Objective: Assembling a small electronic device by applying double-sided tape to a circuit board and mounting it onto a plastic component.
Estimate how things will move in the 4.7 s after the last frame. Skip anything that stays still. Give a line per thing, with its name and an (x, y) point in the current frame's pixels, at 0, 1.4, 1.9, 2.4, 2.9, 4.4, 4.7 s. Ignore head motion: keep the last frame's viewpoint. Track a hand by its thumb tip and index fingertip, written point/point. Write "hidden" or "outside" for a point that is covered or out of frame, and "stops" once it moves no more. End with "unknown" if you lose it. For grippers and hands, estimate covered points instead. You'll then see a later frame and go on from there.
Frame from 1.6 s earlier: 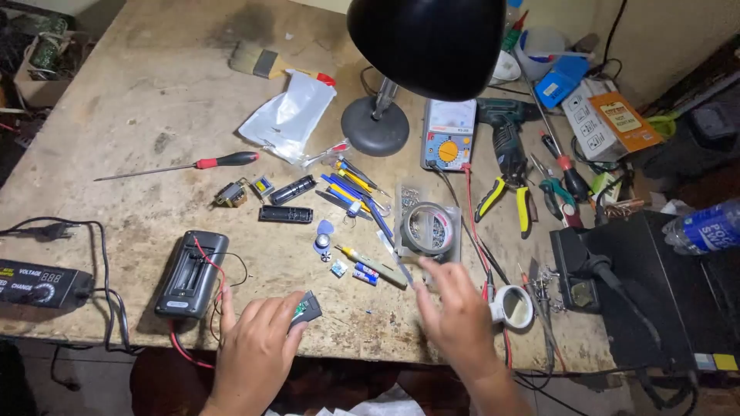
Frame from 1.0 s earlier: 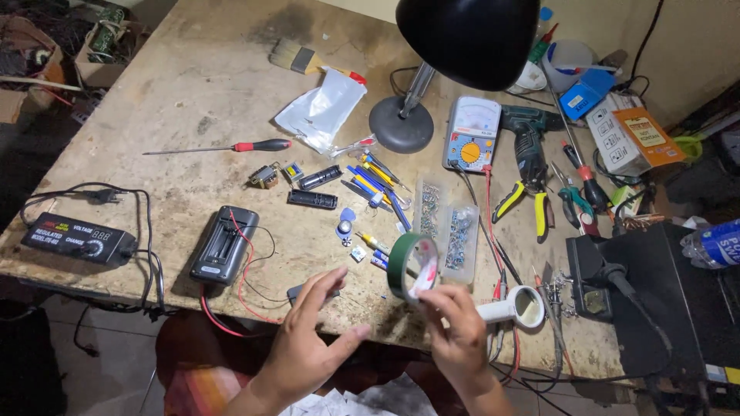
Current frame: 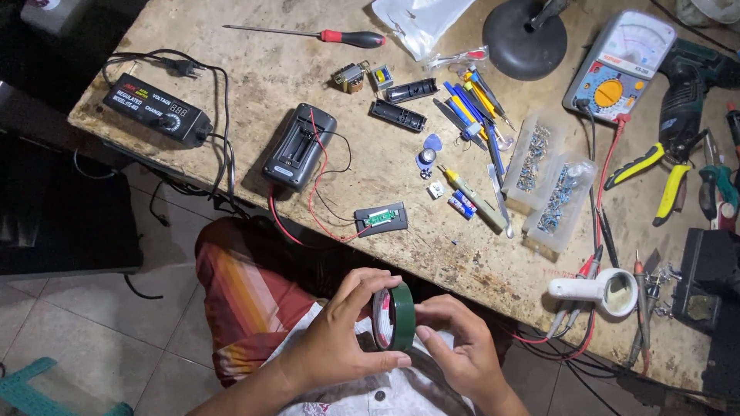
green double-sided tape roll: (393, 317) (388, 316) (389, 308) (396, 310) (396, 307) stops
left hand: (407, 362)/(402, 280) (398, 353)/(398, 289) (395, 334)/(397, 276) (377, 233)/(384, 195) (376, 228)/(386, 185) stops
right hand: (419, 328)/(413, 312) (404, 321)/(406, 294) (403, 328)/(406, 295) (407, 317)/(410, 291) (408, 314)/(410, 290) (403, 323)/(413, 287) (404, 321)/(411, 286)

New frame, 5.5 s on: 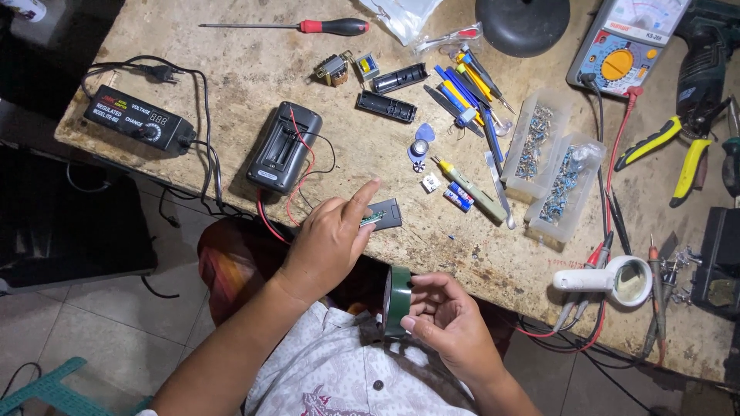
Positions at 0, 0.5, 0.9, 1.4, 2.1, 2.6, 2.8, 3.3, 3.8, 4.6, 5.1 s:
green double-sided tape roll: (397, 302) (397, 303) (405, 305) (394, 305) (387, 305) (386, 306) (386, 306) (385, 307) (388, 307) (386, 306) (417, 294)
small green circuit board with wires: (372, 217) (370, 219) (373, 210) (354, 210) (348, 185) (346, 187) (347, 183) (355, 193) (357, 194) (354, 185) (374, 211)
left hand: (370, 228)/(378, 181) (370, 228)/(376, 178) (369, 221)/(354, 160) (344, 222)/(338, 155) (347, 207)/(347, 146) (339, 187)/(350, 165) (339, 195)/(346, 164) (345, 201)/(349, 173) (350, 202)/(359, 179) (352, 194)/(357, 177) (376, 219)/(385, 198)
right hand: (406, 319)/(413, 285) (405, 322)/(412, 287) (415, 325)/(423, 291) (406, 326)/(415, 292) (398, 327)/(406, 295) (399, 324)/(404, 296) (399, 326)/(404, 296) (399, 327)/(403, 297) (401, 326)/(406, 297) (398, 325)/(404, 296) (423, 325)/(439, 288)

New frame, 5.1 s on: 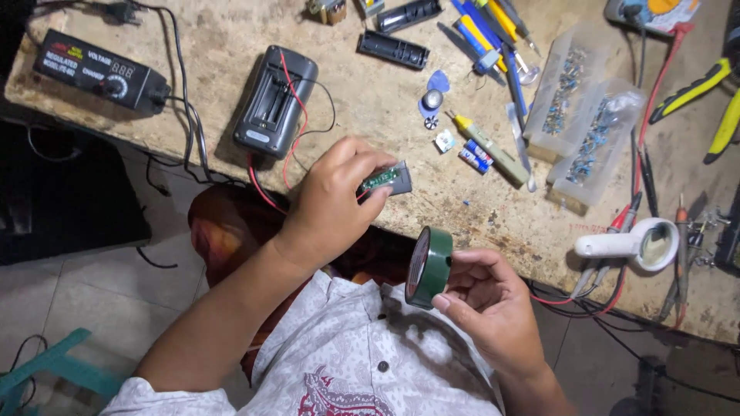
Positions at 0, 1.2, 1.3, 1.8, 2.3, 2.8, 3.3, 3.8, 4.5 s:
green double-sided tape roll: (429, 267) (431, 278) (425, 286) (405, 295) (419, 310) (410, 290) (388, 292) (367, 291) (367, 296)
left hand: (383, 186)/(393, 162) (441, 311)/(441, 237) (428, 302)/(430, 241) (379, 278)/(403, 242) (416, 363)/(418, 266) (376, 272)/(435, 285) (354, 279)/(387, 264) (358, 330)/(353, 295) (376, 338)/(360, 263)
right hand: (437, 299)/(453, 259) (445, 309)/(458, 265) (441, 316)/(452, 271) (416, 347)/(420, 308) (439, 330)/(428, 297) (436, 343)/(450, 294) (419, 314)/(419, 282) (412, 288)/(406, 275) (406, 292)/(411, 296)

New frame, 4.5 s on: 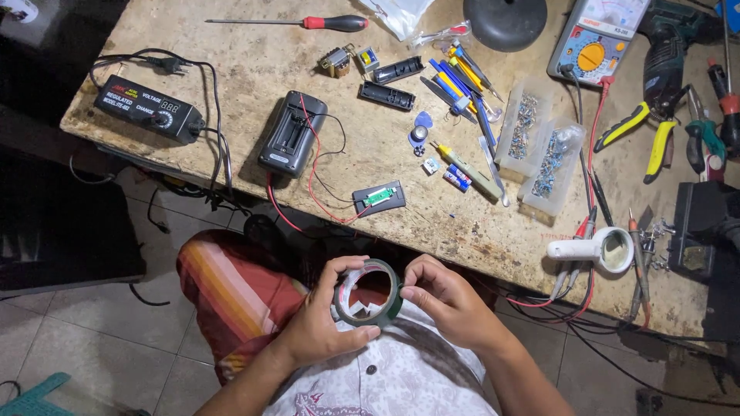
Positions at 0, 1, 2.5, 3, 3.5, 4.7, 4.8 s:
green double-sided tape roll: (368, 294) (371, 283) (383, 310) (379, 312) (384, 304) (406, 312) (402, 309)
left hand: (376, 332)/(361, 264) (371, 300)/(377, 263) (387, 303)/(384, 276) (377, 276)/(375, 273) (383, 269)/(382, 268) (402, 266)/(405, 271) (397, 265)/(399, 270)
right hand: (402, 288)/(407, 293) (406, 274)/(404, 280) (392, 262)/(392, 267) (399, 265)/(385, 262) (415, 281)/(408, 255) (629, 210)/(656, 226) (635, 211)/(646, 217)

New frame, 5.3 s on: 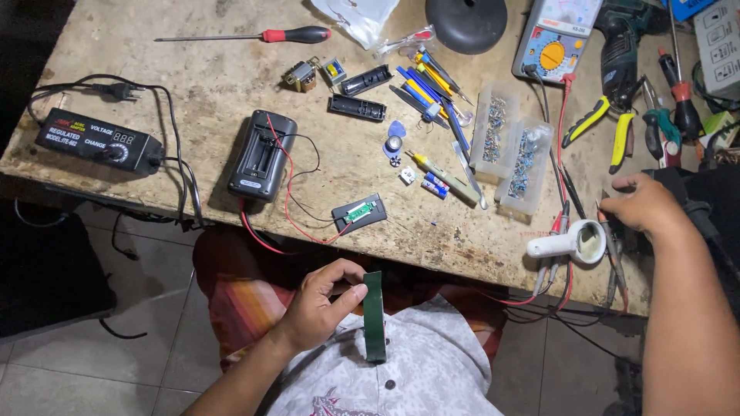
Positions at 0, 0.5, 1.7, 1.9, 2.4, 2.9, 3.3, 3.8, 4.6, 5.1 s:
green double-sided tape roll: (373, 326) (377, 327) (384, 326) (390, 322) (391, 310) (392, 313) (395, 312) (402, 310) (415, 279) (415, 271)
metal cutter blade: hidden hidden (641, 182) (513, 229) (419, 288) (416, 301) (420, 300) (422, 301) (430, 265) (423, 261)
left hand: (363, 288)/(366, 286) (365, 287)/(369, 285) (378, 285)/(375, 283) (383, 282)/(380, 279) (396, 312)/(385, 269) (396, 316)/(386, 267) (400, 311)/(390, 263) (411, 312)/(400, 257) (422, 289)/(420, 234) (426, 286)/(420, 235)
right hand: (603, 203)/(617, 188) (601, 206)/(619, 196) (644, 170)/(651, 138) (525, 252)/(505, 226) (450, 300)/(433, 285) (428, 314)/(423, 300) (434, 319)/(433, 306) (437, 321)/(434, 312) (454, 286)/(448, 274) (453, 288)/(438, 270)

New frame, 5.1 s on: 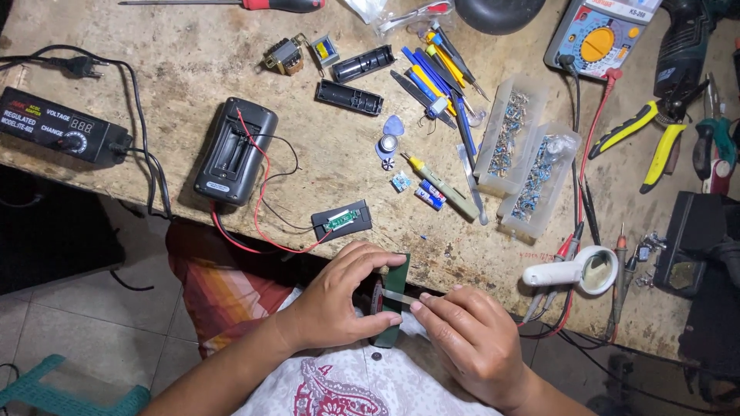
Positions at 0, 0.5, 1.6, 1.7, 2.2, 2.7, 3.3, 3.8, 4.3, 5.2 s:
green double-sided tape roll: (387, 309) (387, 305) (385, 316) (384, 319) (396, 340) (404, 358) (361, 203) (330, 164) stops
metal cutter blade: (399, 297) (397, 293) (636, 204) (620, 203) (612, 228) stops
small piece of green tape: hidden (399, 271) (392, 258) (391, 258) (386, 264) (414, 271) (468, 255) (447, 255) (403, 254) (378, 229)
left hand: (401, 318)/(402, 261) (399, 315)/(404, 262) (387, 356)/(395, 258) (386, 355)/(393, 256) (405, 363)/(377, 262) (413, 374)/(416, 284) (366, 216)/(398, 136) (399, 201)/(409, 157) (383, 253)/(395, 201) (368, 238)/(342, 191)
right hand: (427, 331)/(415, 306) (422, 326)/(409, 300) (646, 223)/(654, 204) (633, 219)/(642, 202) (443, 281)/(438, 270) (430, 280)/(426, 279) (484, 271)/(479, 272) (464, 268)/(459, 269) (425, 246)/(428, 249) (381, 251)/(379, 248)

